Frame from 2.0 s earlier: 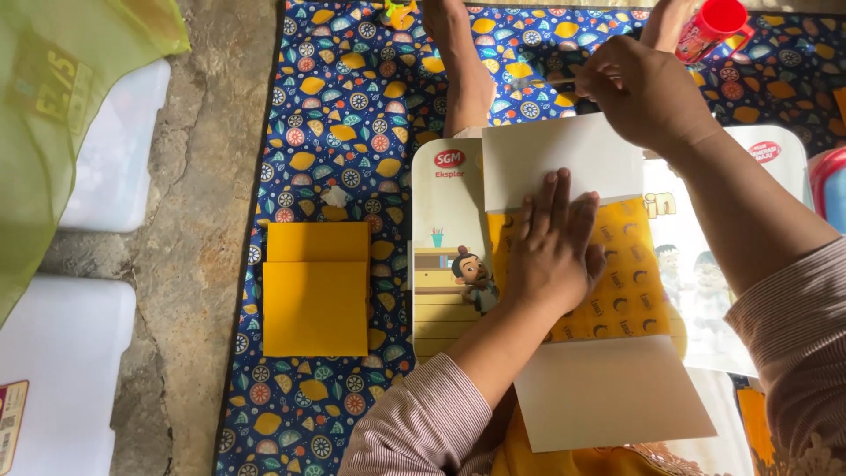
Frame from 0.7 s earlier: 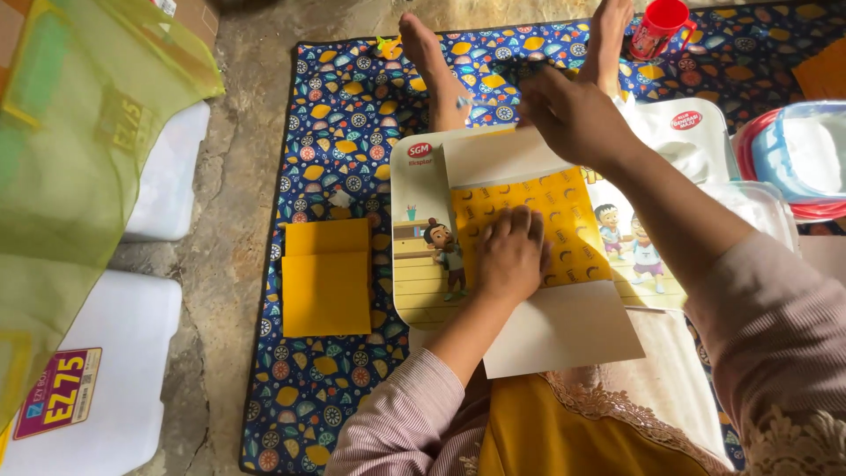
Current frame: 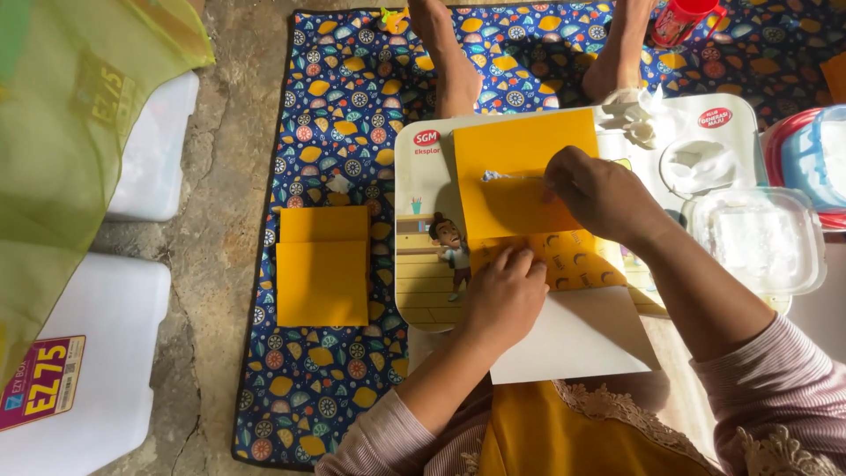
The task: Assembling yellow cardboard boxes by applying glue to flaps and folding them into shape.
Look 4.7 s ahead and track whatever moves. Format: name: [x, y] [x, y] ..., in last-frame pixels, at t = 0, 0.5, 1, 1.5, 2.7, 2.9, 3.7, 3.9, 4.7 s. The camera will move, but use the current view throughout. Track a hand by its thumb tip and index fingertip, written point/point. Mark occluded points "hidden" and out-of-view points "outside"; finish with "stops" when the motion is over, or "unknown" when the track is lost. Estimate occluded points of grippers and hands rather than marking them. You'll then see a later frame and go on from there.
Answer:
thin glue applicator stick: [513, 176] [507, 165] [507, 179] [490, 195] [514, 173] [524, 167] [568, 149] [586, 143] [565, 155]
left hand: [545, 280]/[539, 265] [513, 258]/[486, 179] [497, 266]/[490, 202] [507, 281]/[486, 214] [508, 235]/[524, 193] [524, 238]/[528, 191] [541, 229]/[534, 200] [535, 220]/[520, 174] [549, 236]/[541, 178]
right hand: [556, 179]/[549, 176] [544, 173]/[544, 165] [542, 190]/[543, 184] [522, 199]/[525, 197] [541, 186]/[547, 188] [552, 183]/[561, 182] [588, 166]/[588, 175] [605, 165]/[604, 173] [584, 169]/[591, 178]

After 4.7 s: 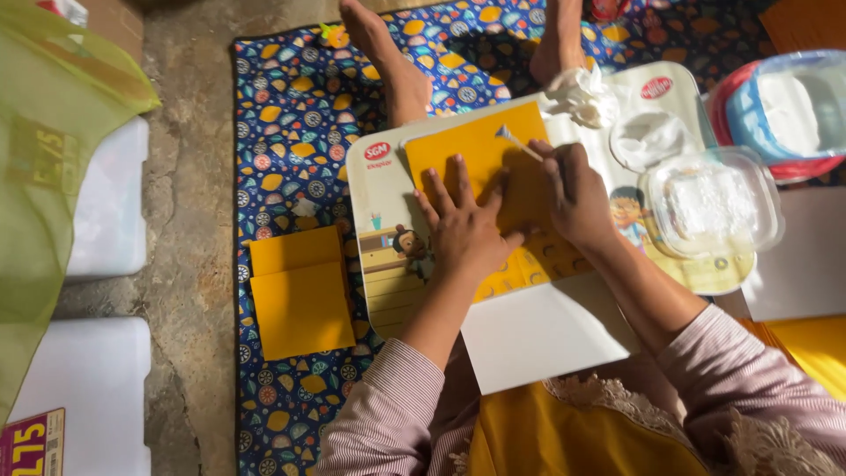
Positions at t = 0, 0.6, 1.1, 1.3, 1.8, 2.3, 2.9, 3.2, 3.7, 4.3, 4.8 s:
thin glue applicator stick: [522, 145] [522, 134] [496, 139] [502, 137] [518, 128] [547, 115] [559, 117] [534, 136] [534, 124] [602, 102] [715, 87]
left hand: [522, 228]/[505, 171] [532, 225]/[502, 169] [505, 226]/[488, 194] [485, 252]/[479, 211] [543, 284]/[519, 227] [567, 261]/[558, 226] [537, 213]/[522, 199] [505, 210]/[483, 169] [478, 213]/[449, 173] [551, 221]/[538, 183] [568, 194]/[560, 150]
right hand: [543, 157]/[552, 164] [534, 151]/[521, 154] [528, 148]/[524, 146] [534, 151]/[527, 152] [534, 141]/[526, 152] [565, 137]/[555, 145] [572, 137]/[562, 145] [557, 151]/[546, 157] [559, 140]/[545, 145] [604, 129]/[596, 135] [824, 91]/[831, 103]

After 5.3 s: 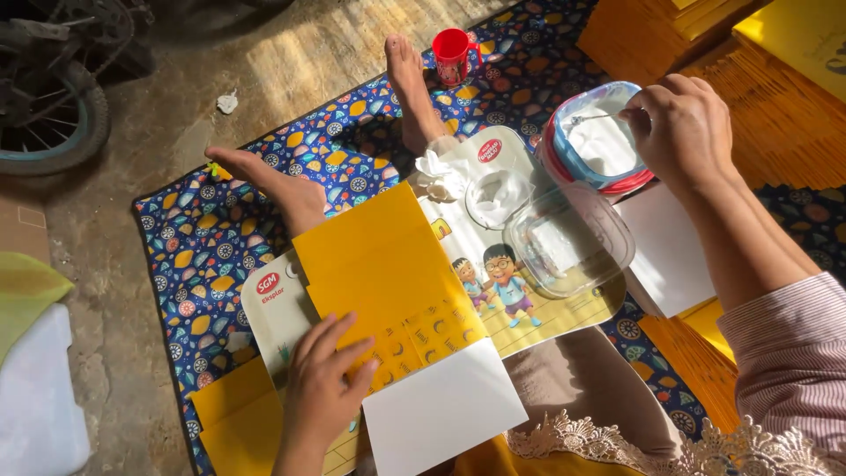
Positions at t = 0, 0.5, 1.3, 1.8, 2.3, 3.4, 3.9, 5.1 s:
yellow cardboard box with patterned panel and white flaps: [403, 324] [404, 326] [363, 317] [373, 297] [366, 300] [362, 289] stops
thin glue applicator stick: [601, 116] [605, 124] [610, 126] [626, 127] [554, 284] [502, 310] [466, 293] [468, 287]
left hand: [372, 366]/[372, 348] [330, 333]/[303, 314] [281, 329]/[255, 317] [423, 375]/[413, 344] [420, 378]/[403, 333] [423, 370]/[402, 326] stops
right hand: [635, 111]/[638, 105] [642, 119]/[649, 119] [648, 129]/[654, 124] [670, 131]/[674, 136] [583, 285]/[581, 286] [541, 304]/[538, 300] [500, 280]/[496, 279] [499, 262]/[498, 261]

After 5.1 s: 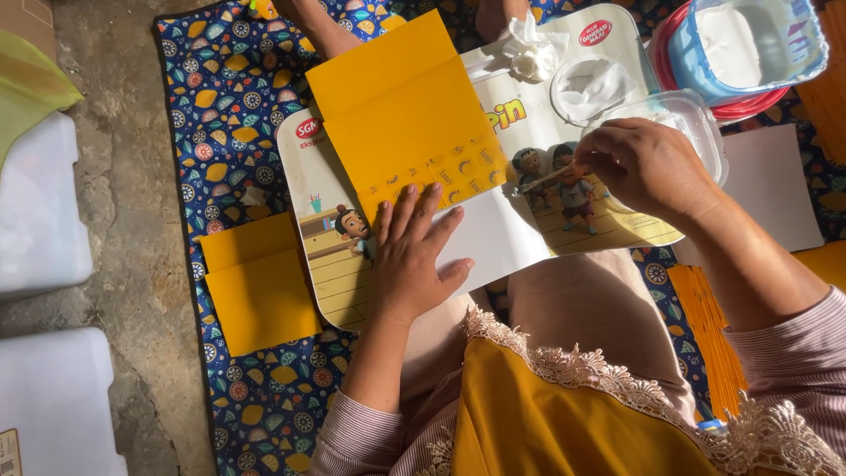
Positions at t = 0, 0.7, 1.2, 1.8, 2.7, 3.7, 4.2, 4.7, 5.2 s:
yellow cardboard box with patterned panel and white flaps: [426, 156] [426, 160] [422, 169] [427, 171] [417, 166] stops
thin glue applicator stick: [542, 181] [571, 242] [534, 264] [467, 294] [429, 266] [422, 294] [396, 233] [397, 236] [414, 267]
left hand: [470, 259]/[459, 210] [469, 261]/[459, 212] [458, 253]/[453, 210] [446, 255]/[445, 196] [384, 205]/[380, 189] [396, 216]/[378, 191] [365, 195]/[376, 196] stops
right hand: [588, 159]/[586, 158] [618, 226]/[614, 222] [587, 252]/[582, 253] [510, 285]/[507, 284] [468, 255]/[469, 256] [455, 277]/[453, 278] [432, 219]/[434, 222] [430, 221]/[434, 219] [447, 246]/[444, 246]

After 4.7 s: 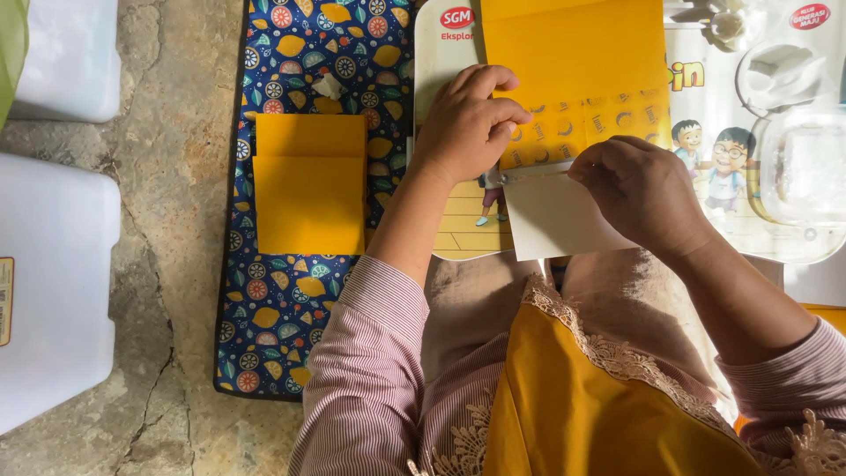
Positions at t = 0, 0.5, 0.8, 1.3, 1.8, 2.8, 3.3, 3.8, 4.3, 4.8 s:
yellow cardboard box with patterned panel and white flaps: [582, 106] [582, 106] [584, 109] [586, 116] [588, 119] [589, 122] [586, 119] [579, 113] [573, 103] [577, 103]
thin glue applicator stick: [534, 175] [541, 213] [545, 244] [538, 176] [541, 226] [545, 200] [538, 195] [550, 248] [623, 243] [736, 204]
left hand: [510, 119]/[520, 122] [512, 119]/[520, 123] [513, 119]/[521, 123] [513, 125]/[522, 129] [516, 126]/[523, 129] [516, 129]/[522, 133] [514, 129]/[519, 134] [549, 185]/[517, 128] [544, 203]/[521, 119] [549, 201]/[525, 122]
right hand: [583, 169]/[586, 169] [593, 202]/[586, 202] [593, 235]/[590, 229] [589, 176]/[592, 173] [598, 222]/[594, 215] [598, 200]/[594, 195] [587, 196]/[586, 189] [600, 232]/[593, 231] [675, 224]/[670, 226] [825, 213]/[828, 206]

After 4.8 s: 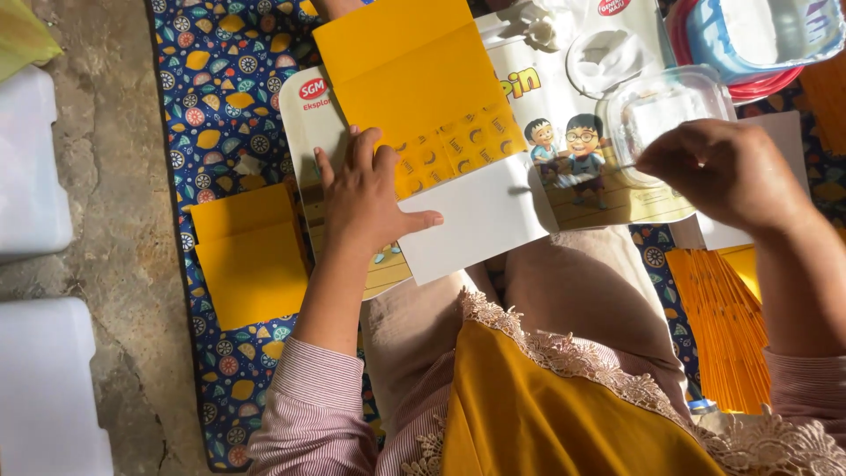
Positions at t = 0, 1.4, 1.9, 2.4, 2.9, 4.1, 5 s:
thin glue applicator stick: [582, 178] [569, 218] [549, 193] [557, 206] [559, 219] hidden [461, 300]
left hand: [440, 220]/[393, 159] [444, 221]/[392, 159] [444, 221]/[392, 159] [442, 220]/[391, 159] [442, 220]/[392, 159] [434, 217]/[426, 167] [422, 168]/[429, 142]
right hand: [649, 167]/[649, 160] [610, 203]/[612, 206] [582, 185]/[590, 189] [590, 205]/[600, 207] [590, 231]/[601, 234] [617, 261]/[627, 262] [498, 295]/[502, 283]

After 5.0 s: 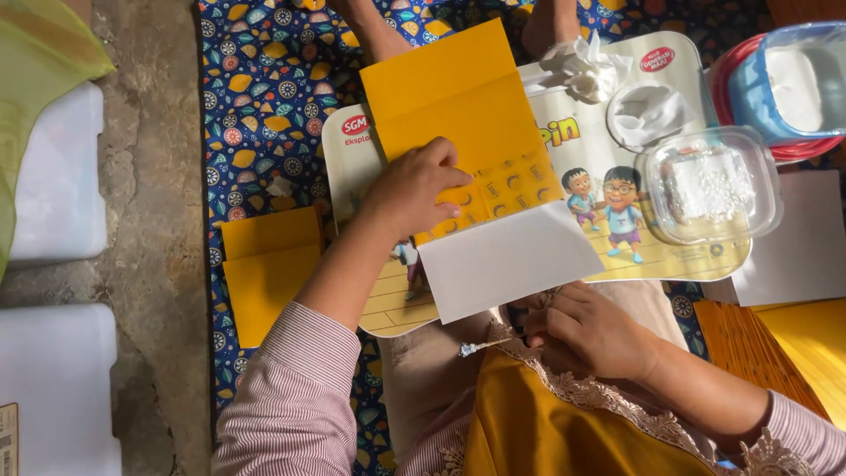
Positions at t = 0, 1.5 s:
yellow cardboard box with patterned panel and white flaps: [473, 169] [459, 140]
thin glue applicator stick: [489, 344] [476, 251]
left hand: [457, 208]/[466, 183] [438, 195]/[452, 144]
right hand: [527, 343]/[531, 330] [513, 240]/[515, 243]

